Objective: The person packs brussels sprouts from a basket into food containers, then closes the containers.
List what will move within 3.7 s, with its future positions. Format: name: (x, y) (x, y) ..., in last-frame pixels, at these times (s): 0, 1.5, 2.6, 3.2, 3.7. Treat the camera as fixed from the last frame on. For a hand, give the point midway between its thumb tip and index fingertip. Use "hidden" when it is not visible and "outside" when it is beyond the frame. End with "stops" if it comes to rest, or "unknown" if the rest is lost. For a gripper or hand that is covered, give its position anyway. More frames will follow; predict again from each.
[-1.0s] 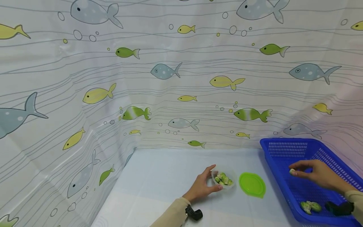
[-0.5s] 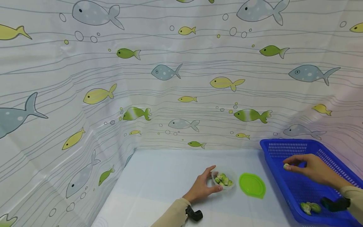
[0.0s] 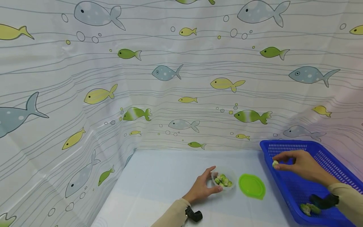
small pale brussels sprout: (276, 164) (232, 170) (228, 177) stops
right hand: (272, 164) (228, 172) (225, 179) stops

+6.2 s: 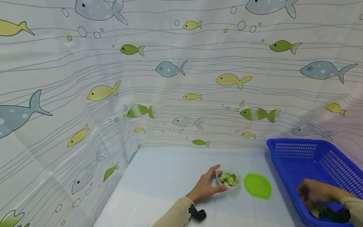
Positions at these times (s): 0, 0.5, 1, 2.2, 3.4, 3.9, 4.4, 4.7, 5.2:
round green brussels sprout: hidden hidden (299, 195) (304, 163) (279, 148) (263, 153) (246, 163) (240, 166) (235, 177)

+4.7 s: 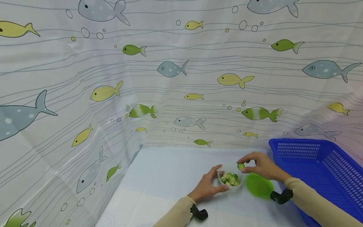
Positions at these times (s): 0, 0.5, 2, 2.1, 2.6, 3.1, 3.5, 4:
round green brussels sprout: (242, 166) (237, 177) (234, 181) (234, 181) (233, 180) stops
right hand: (237, 169) (232, 179) (229, 183) (229, 184) (228, 184) (241, 171) (271, 163) (300, 174)

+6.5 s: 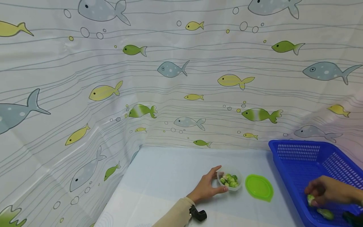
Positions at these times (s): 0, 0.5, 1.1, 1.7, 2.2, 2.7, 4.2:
light green brussels sprout: hidden (306, 181) (295, 169) (278, 159) (253, 160) (237, 166) (224, 173)

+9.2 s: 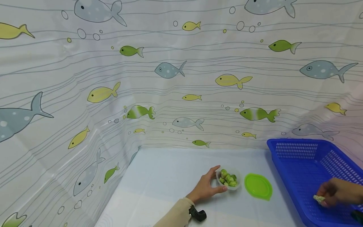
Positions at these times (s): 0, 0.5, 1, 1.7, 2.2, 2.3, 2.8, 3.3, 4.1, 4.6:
brussels sprout with long pale stem: hidden (313, 189) (305, 175) (287, 162) (271, 158) (268, 158) (252, 161) (238, 167) (225, 177) (223, 179)

